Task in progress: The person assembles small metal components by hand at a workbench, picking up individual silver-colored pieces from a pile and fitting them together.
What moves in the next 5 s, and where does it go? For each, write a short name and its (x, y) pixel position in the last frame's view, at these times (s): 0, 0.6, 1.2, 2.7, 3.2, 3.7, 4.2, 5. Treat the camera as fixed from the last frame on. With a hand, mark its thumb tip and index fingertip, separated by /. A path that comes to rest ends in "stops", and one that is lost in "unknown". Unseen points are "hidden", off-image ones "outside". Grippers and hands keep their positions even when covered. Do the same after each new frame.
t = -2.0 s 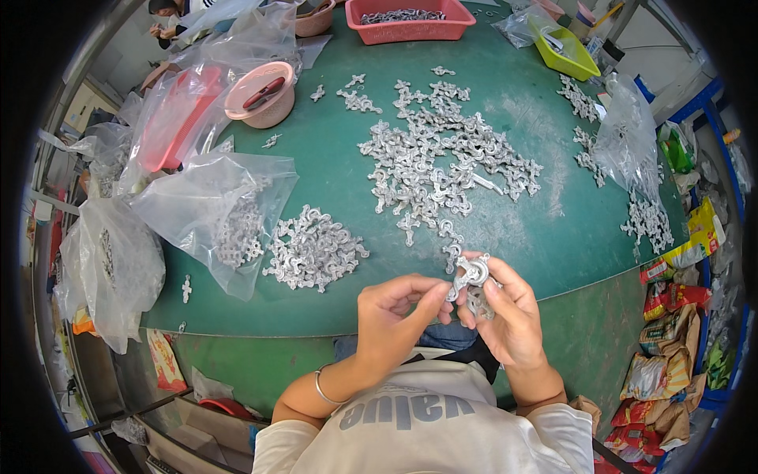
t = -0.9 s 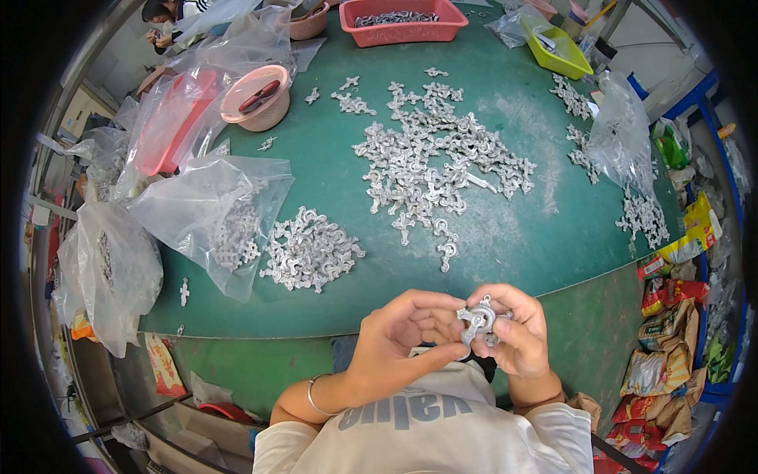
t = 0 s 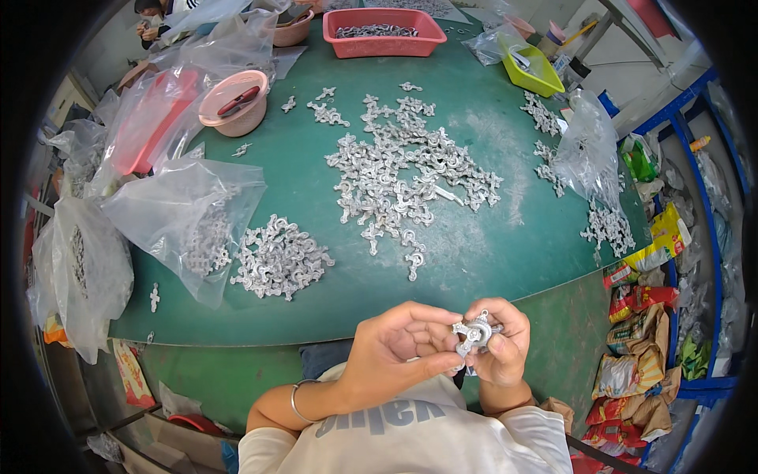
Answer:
bunch of silver metal cross pieces: hidden hidden (482, 328) (475, 293) (468, 289) (484, 312) (490, 313) (507, 315)
silver metal cross piece: (413, 263) (413, 263) (413, 263) (413, 263) (432, 275) (446, 300) (449, 308) (472, 316)
left hand: (452, 363)/(454, 317) (451, 359)/(455, 316) (440, 338)/(454, 302) (406, 283)/(399, 262) (406, 279)/(412, 276) (416, 303)/(427, 306) (425, 324)/(430, 304) (451, 346)/(455, 323)
right hand: (493, 340)/(466, 308) (495, 339)/(465, 310) (478, 338)/(464, 308) (496, 256)/(485, 262) (447, 283)/(443, 263) (462, 306)/(453, 294) (466, 307)/(460, 297) (488, 310)/(475, 301)

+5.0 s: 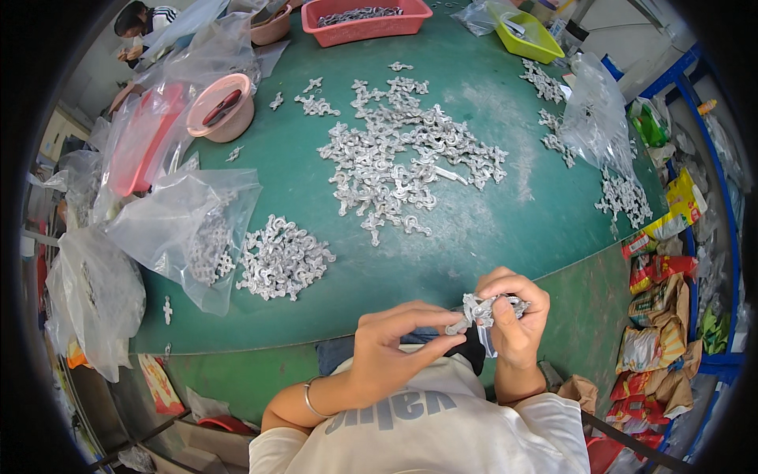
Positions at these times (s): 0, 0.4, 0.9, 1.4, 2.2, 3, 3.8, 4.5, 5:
bunch of silver metal cross pieces: (515, 306) (520, 303) (527, 304) (528, 311) (524, 302) (519, 293) (516, 296) (504, 296) (502, 288)
silver metal cross piece: (475, 312) (484, 318) (490, 320) (492, 328) (484, 316) (482, 304) (475, 312) (469, 314) (469, 309)
left hand: (457, 341)/(460, 317) (466, 347)/(466, 323) (465, 348)/(472, 323) (471, 357)/(472, 333) (452, 331)/(465, 325) (447, 323)/(463, 317) (464, 344)/(461, 321) (464, 350)/(455, 326) (464, 343)/(454, 317)
right hand: (495, 301)/(480, 291) (508, 301)/(485, 297) (510, 303)/(490, 301) (509, 312)/(488, 307) (505, 294)/(494, 304) (504, 279)/(491, 295) (495, 294)/(479, 292) (483, 292)/(465, 294) (483, 284)/(464, 289)

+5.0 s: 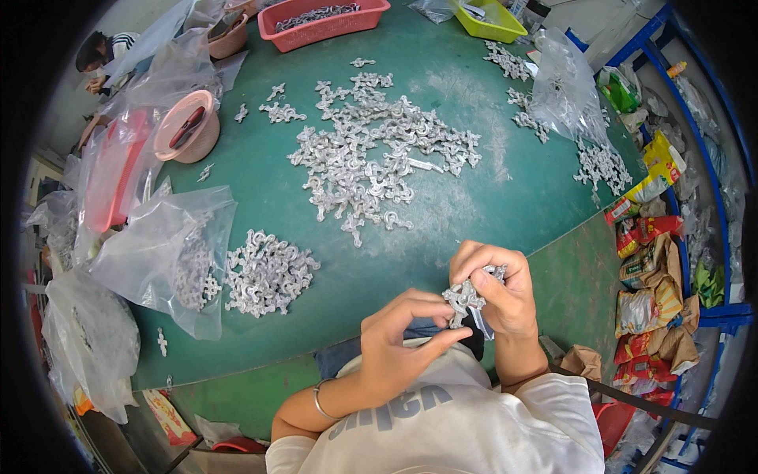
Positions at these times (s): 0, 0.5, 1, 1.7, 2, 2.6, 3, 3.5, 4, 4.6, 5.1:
bunch of silver metal cross pieces: (494, 274) (482, 237) (474, 235) (469, 267) (462, 269) (481, 295) (483, 298) (490, 295) (491, 293) (498, 289) (497, 288)
silver metal cross piece: (397, 220) (397, 220) (398, 226) (389, 244) stops
silver metal cross piece: hidden hidden hidden (456, 270) (445, 282) (436, 301) (439, 305) (445, 304) (449, 302) (454, 304) (457, 302)
left hand: (463, 333)/(449, 310) (425, 274)/(414, 235) (388, 244)/(387, 213) (445, 300)/(446, 275) (424, 303)/(419, 284) (407, 322)/(408, 298) (413, 325)/(416, 300) (424, 330)/(422, 294) (430, 331)/(426, 293) (432, 332)/(436, 307) (440, 339)/(439, 312)
right hand: (474, 273)/(456, 280) (495, 210)/(481, 219) (486, 202)/(478, 214) (497, 232)/(478, 253) (498, 238)/(465, 244) (473, 292)/(453, 281) (473, 300)/(455, 285) (476, 293)/(459, 285) (481, 290)/(463, 283) (491, 282)/(462, 285) (491, 272)/(461, 284)

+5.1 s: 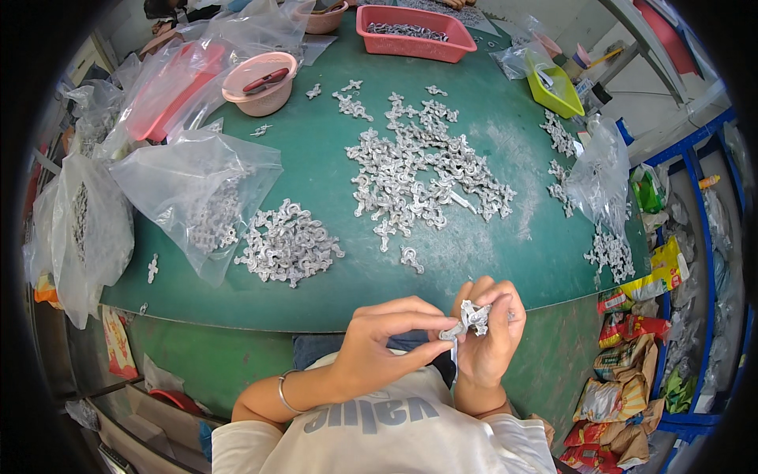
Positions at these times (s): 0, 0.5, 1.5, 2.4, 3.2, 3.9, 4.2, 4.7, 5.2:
left hand: (443, 349)/(452, 324) (453, 352)/(457, 327) (452, 362)/(452, 331) (447, 348)/(451, 321) (444, 340)/(455, 323) (422, 337)/(451, 331) (434, 341)/(441, 319) (452, 353)/(459, 344) (453, 359)/(457, 352)
right hand: (508, 300)/(479, 305) (498, 289)/(471, 303) (485, 290)/(466, 308) (481, 298)/(470, 303) (478, 305)/(475, 304) (472, 332)/(479, 322) (477, 315)/(479, 311) (486, 302)/(481, 307) (487, 308)/(479, 311)

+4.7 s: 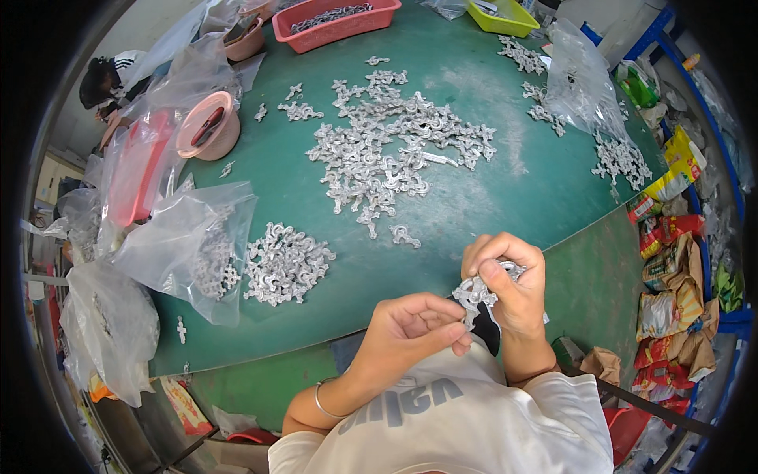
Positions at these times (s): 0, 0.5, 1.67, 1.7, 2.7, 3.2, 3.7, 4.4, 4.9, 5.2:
bunch of silver metal cross pieces: (510, 270) (507, 272) (505, 271) (507, 271) (514, 310) (513, 308) (521, 286) (511, 283) (513, 276) (508, 267)
left hand: (456, 329)/(463, 316) (459, 334)/(464, 325) (463, 337)/(469, 329) (463, 335)/(468, 325) (443, 320)/(445, 290) (445, 319)/(448, 291) (455, 328)/(459, 298) (469, 347)/(465, 323) (461, 334)/(468, 315) (449, 309)/(474, 311)
right hand: (478, 264)/(475, 270) (479, 271)/(473, 276) (480, 270)/(471, 275) (481, 272)/(472, 276) (480, 329)/(496, 300) (478, 318)/(495, 300) (504, 282)/(497, 279) (493, 284)/(481, 284) (495, 269)/(489, 281) (486, 253)/(483, 272)

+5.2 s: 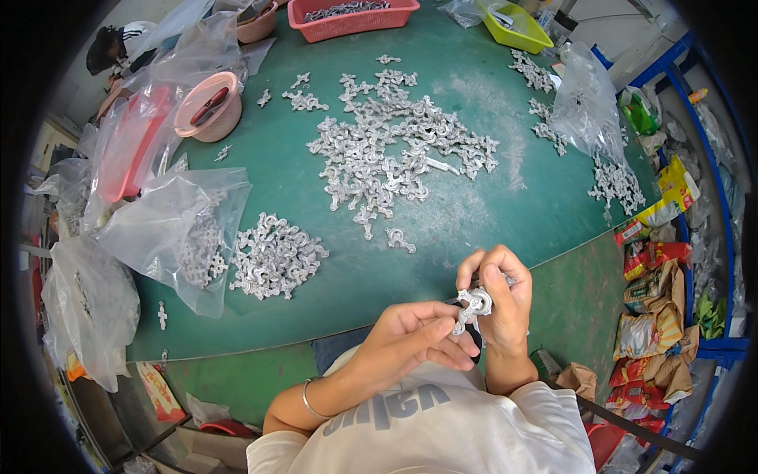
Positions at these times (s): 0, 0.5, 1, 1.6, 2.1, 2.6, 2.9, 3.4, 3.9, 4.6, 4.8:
bunch of silver metal cross pieces: (507, 281) (494, 268) (469, 265) (484, 290) (461, 320) (477, 266) (470, 270) (457, 276) (483, 289) (491, 305) (491, 305)
silver metal cross piece: (400, 241) (400, 241) (424, 252) (438, 280) (434, 288) (346, 267) hidden hidden hidden hidden hidden
silver metal cross piece: hidden hidden hidden hidden hidden hidden (423, 192) (427, 257) (427, 284) (431, 299) (431, 299)
left hand: (446, 319)/(468, 321) (423, 284)/(429, 264) (405, 260)/(404, 244) (418, 292)/(422, 264) (414, 278)/(417, 286) (336, 261)/(331, 263) (288, 247)/(279, 234) (414, 288)/(406, 255) (401, 295)/(403, 276) (403, 306)/(407, 284) (404, 306)/(407, 284)
right hand: (487, 266)/(481, 284) (501, 241)/(490, 248) (445, 260)/(441, 241) (454, 284)/(458, 277) (458, 293)/(447, 312) (447, 261)/(445, 249) (427, 199)/(436, 182) (432, 264)/(429, 265) (446, 290)/(448, 271) (444, 315)/(454, 293) (446, 316)/(455, 294)

